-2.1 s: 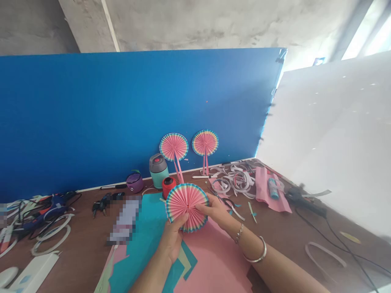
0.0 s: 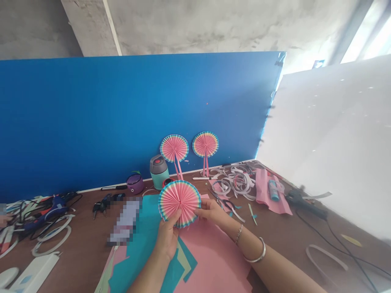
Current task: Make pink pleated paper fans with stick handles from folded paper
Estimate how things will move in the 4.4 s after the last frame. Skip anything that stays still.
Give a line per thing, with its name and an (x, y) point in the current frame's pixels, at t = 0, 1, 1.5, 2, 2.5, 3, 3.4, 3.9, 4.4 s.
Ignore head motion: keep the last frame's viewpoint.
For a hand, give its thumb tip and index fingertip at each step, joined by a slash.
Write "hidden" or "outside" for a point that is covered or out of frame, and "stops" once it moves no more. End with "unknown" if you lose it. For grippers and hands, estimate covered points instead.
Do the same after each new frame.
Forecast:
pink pleated paper fan with teal rim, no handle: (180, 204) (185, 201) (190, 209) (194, 194) (194, 193) (193, 194) (198, 194) stops
left hand: (182, 208)/(178, 200) (173, 207)/(164, 198) (166, 209)/(158, 200) (192, 226)/(196, 216) (208, 270)/(204, 224) unknown
right hand: (193, 211)/(191, 207) (202, 199)/(202, 196) (204, 201)/(203, 197) (209, 196)/(209, 189) (208, 203)/(204, 193) (207, 201)/(205, 194) (216, 193)/(219, 195) (232, 203)/(236, 199) (243, 197)/(241, 196)

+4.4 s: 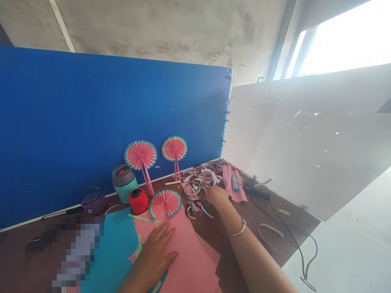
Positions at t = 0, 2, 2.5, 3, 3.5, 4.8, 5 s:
pink paper sheet with writing: (233, 185) (169, 201) (172, 206) (170, 206) (169, 206) (155, 221) (157, 212)
light blue tube: (235, 182) (235, 182) (257, 234) (199, 172) (193, 168) stops
left hand: (174, 251)/(175, 230) (154, 209)/(150, 206) (259, 256)/(249, 239) (200, 174)/(196, 163) (147, 223)/(157, 214) (133, 225)/(133, 215) (123, 222)/(119, 213)
right hand: (211, 194)/(210, 194) (175, 203)/(169, 198) (172, 210)/(168, 208) (170, 205)/(169, 198) (178, 210)/(172, 210) (168, 212)/(171, 219) (186, 190)/(185, 197)

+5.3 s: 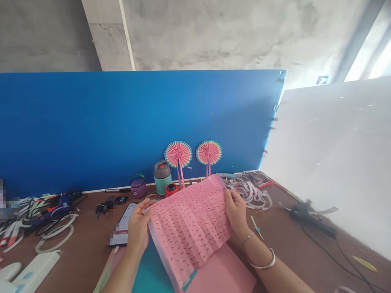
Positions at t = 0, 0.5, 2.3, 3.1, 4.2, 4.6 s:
pink paper sheet with writing: (191, 228) (197, 204) (197, 196) (198, 239) (195, 236) (196, 235)
left hand: (154, 206)/(149, 200) (163, 216)/(162, 198) (207, 229)/(210, 223) (181, 264)/(184, 273) (173, 260)/(175, 264) (173, 265)/(191, 260)
right hand: (226, 190)/(222, 196) (217, 198)/(218, 198) (208, 216)/(203, 217) (214, 260)/(211, 269) (222, 256)/(218, 253) (225, 259)/(210, 254)

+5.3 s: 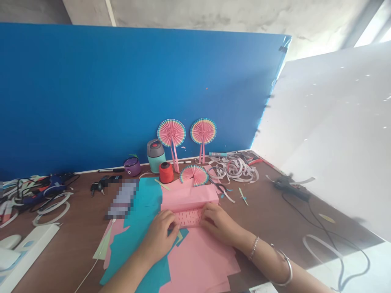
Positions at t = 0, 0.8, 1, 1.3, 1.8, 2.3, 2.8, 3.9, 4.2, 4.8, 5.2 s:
left hand: (177, 224)/(175, 232) (177, 224)/(183, 224) (181, 229)/(197, 226) (164, 229)/(182, 228) (153, 228)/(163, 238) (169, 226)/(168, 234) (166, 225)/(165, 233) (174, 229)/(174, 238) (172, 227)/(174, 233) (168, 224)/(169, 231) (165, 225)/(169, 230)
right hand: (203, 220)/(205, 226) (203, 220)/(205, 220) (201, 220)/(206, 212) (209, 222)/(217, 209) (219, 220)/(222, 208) (220, 220)/(222, 207) (220, 220)/(222, 207) (215, 224)/(212, 229) (214, 223)/(210, 227) (210, 218)/(213, 222) (210, 218)/(214, 221)

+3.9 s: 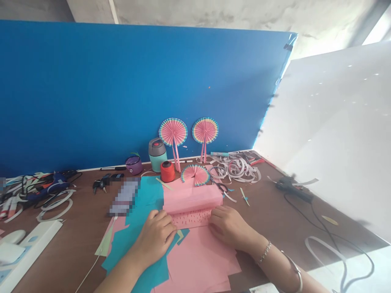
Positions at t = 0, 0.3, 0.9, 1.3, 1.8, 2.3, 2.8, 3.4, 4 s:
left hand: (175, 228)/(175, 236) (173, 226)/(175, 232) (169, 222)/(170, 229) (166, 223)/(170, 229) (179, 227)/(186, 228) (181, 228)/(188, 226) (178, 231)/(184, 233) (174, 226)/(180, 229) (175, 221)/(180, 225)
right hand: (216, 223)/(213, 228) (215, 223)/(211, 226) (211, 217)/(215, 222) (211, 217)/(216, 220) (210, 224)/(202, 225) (205, 223)/(200, 227) (205, 223)/(204, 230) (210, 219)/(207, 224) (207, 214)/(206, 217)

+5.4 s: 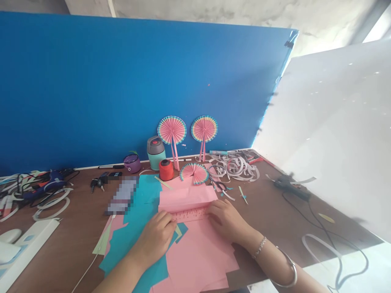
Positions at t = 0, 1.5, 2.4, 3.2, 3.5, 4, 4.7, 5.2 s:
left hand: (171, 225)/(178, 229) (171, 227)/(176, 230) (171, 225)/(176, 228) (171, 221)/(174, 228) (171, 216)/(172, 224) (174, 221)/(188, 217) (159, 225)/(168, 232) (169, 220)/(171, 226)
right hand: (215, 217)/(209, 218) (212, 208)/(214, 214) (216, 209)/(222, 211) (211, 215)/(209, 220) (212, 212)/(207, 216) (208, 218)/(196, 217) (214, 213)/(212, 220) (214, 212)/(213, 218)

